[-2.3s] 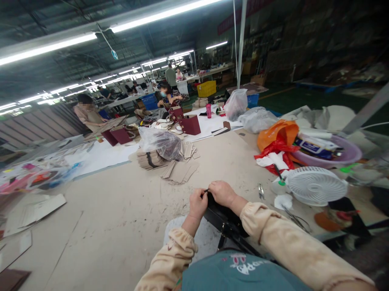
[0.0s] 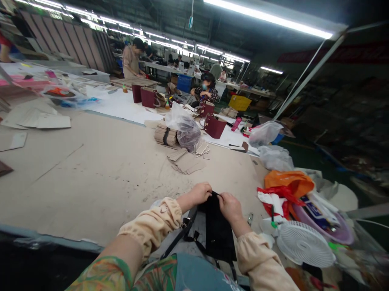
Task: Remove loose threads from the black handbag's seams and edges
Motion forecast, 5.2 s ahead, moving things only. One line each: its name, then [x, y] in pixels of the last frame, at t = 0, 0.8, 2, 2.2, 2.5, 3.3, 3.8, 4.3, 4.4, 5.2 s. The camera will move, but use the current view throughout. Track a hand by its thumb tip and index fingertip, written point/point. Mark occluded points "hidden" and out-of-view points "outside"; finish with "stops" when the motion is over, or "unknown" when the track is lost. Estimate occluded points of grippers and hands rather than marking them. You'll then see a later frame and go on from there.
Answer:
black handbag: [214, 226] [215, 227] [215, 226] [215, 227] [216, 226] [209, 241] [210, 246] [203, 274] [194, 290] outside
left hand: [211, 194]/[212, 195] [212, 192]/[212, 193] [211, 191]/[211, 193] [212, 191]/[211, 193] [212, 191]/[211, 192] [202, 203]/[201, 205] [202, 206]/[200, 208] [190, 221]/[187, 224] [186, 228]/[184, 230] [186, 231]/[184, 231]
right hand: [220, 196]/[219, 199] [221, 196]/[219, 198] [215, 193]/[215, 197] [215, 192]/[215, 196] [217, 203]/[220, 187] [222, 225]/[223, 231] [221, 227]/[223, 231] [212, 246]/[216, 250] [205, 257]/[211, 260] [206, 260]/[208, 246]

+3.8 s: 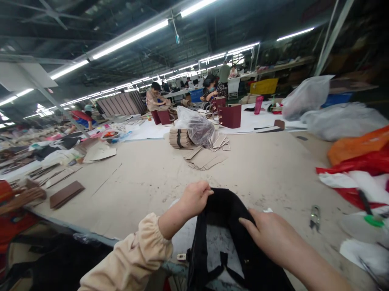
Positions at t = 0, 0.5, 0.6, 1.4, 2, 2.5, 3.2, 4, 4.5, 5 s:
black handbag: [228, 245] [220, 287] outside outside outside outside outside outside outside outside
left hand: [210, 192]/[209, 195] [192, 209]/[190, 213] [189, 218]/[187, 220] [189, 221]/[188, 222] [185, 230]/[183, 234] [190, 234]/[189, 236] [192, 220]/[194, 221] [194, 216]/[201, 218] [183, 227]/[190, 214] [194, 226]/[196, 221]
right hand: [242, 218]/[249, 226] [228, 242]/[238, 251] [216, 258]/[232, 267] [211, 259]/[216, 240] [196, 227]/[191, 221] [197, 228]/[191, 229] [195, 226]/[196, 229] [201, 224]/[200, 225] [207, 224]/[201, 215] [211, 218]/[203, 210]

